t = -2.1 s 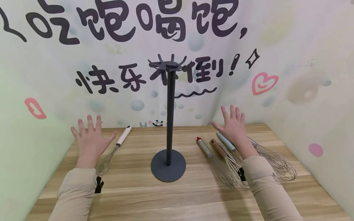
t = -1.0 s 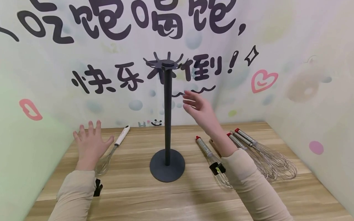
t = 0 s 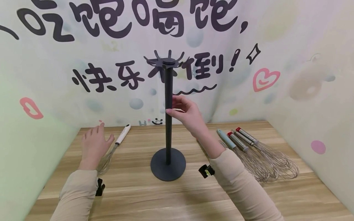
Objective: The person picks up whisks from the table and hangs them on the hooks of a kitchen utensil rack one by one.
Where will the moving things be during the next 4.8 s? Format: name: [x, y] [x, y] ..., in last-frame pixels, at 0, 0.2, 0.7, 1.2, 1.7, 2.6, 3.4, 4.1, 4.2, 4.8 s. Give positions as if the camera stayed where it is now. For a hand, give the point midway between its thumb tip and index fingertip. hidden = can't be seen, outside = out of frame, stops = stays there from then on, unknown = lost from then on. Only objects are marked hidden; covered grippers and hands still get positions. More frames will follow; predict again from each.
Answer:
white-handled whisk: [117, 145] [117, 145] [117, 145] [117, 145] [121, 139] [119, 142] [120, 140] [121, 127] [121, 126] [125, 117]
left hand: [107, 129] [108, 129] [113, 130] [119, 133] [122, 136] [120, 140] [120, 138] [121, 123] [122, 121] [126, 110]

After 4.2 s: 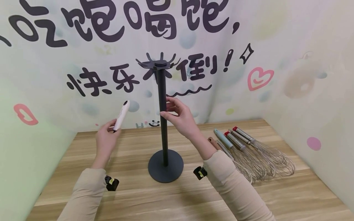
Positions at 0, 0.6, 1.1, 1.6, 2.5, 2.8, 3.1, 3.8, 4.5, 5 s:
white-handled whisk: [116, 129] [120, 120] [122, 116] [125, 110] [127, 103] [128, 102] [129, 102] [131, 104] [137, 105] [139, 105]
left hand: [118, 124] [121, 113] [124, 109] [125, 102] [127, 95] [128, 95] [129, 95] [132, 97] [137, 99] [138, 100]

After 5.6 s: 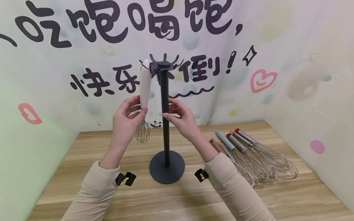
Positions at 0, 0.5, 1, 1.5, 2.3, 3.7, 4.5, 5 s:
left hand: [143, 103] [144, 104] [143, 105] [141, 102] [143, 100] [161, 108] [167, 115] [168, 116]
right hand: [164, 107] [164, 107] [164, 111] [164, 119] [165, 137] [197, 134] [203, 140] [205, 143]

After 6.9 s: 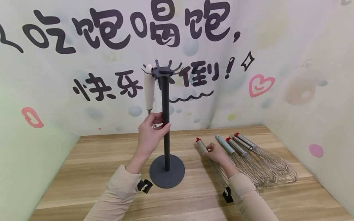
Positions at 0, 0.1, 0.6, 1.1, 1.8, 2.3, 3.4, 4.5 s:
black utensil rack: [166, 127] [166, 127] [166, 127] [165, 127] [162, 127] [159, 127] [155, 126] [156, 126]
steel whisk with red cap: [209, 157] [209, 156] [209, 154] [208, 151] [206, 145] [204, 139] [200, 127] [198, 116]
right hand: [205, 152] [205, 151] [203, 147] [202, 142] [201, 133] [199, 128] [197, 115] [194, 105]

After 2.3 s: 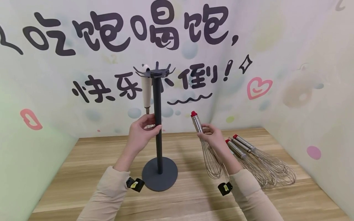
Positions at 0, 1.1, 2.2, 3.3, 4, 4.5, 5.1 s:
steel whisk with red cap: [203, 141] [199, 128] [197, 118] [188, 97] [183, 94] [183, 93] [180, 96]
right hand: [198, 130] [196, 117] [193, 107] [185, 88] [178, 85] [178, 84] [175, 88]

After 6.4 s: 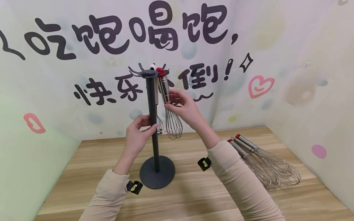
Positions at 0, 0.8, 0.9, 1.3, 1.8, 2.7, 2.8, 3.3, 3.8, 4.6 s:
wooden-handled whisk: [215, 152] [215, 152] [215, 152] [215, 152] [215, 152] [215, 152] [215, 152] [215, 152] [224, 164] [224, 164]
right hand: [166, 99] [168, 103] [169, 103] [179, 112] [194, 121] [211, 142] [212, 144] [216, 148] [221, 154] [219, 156]

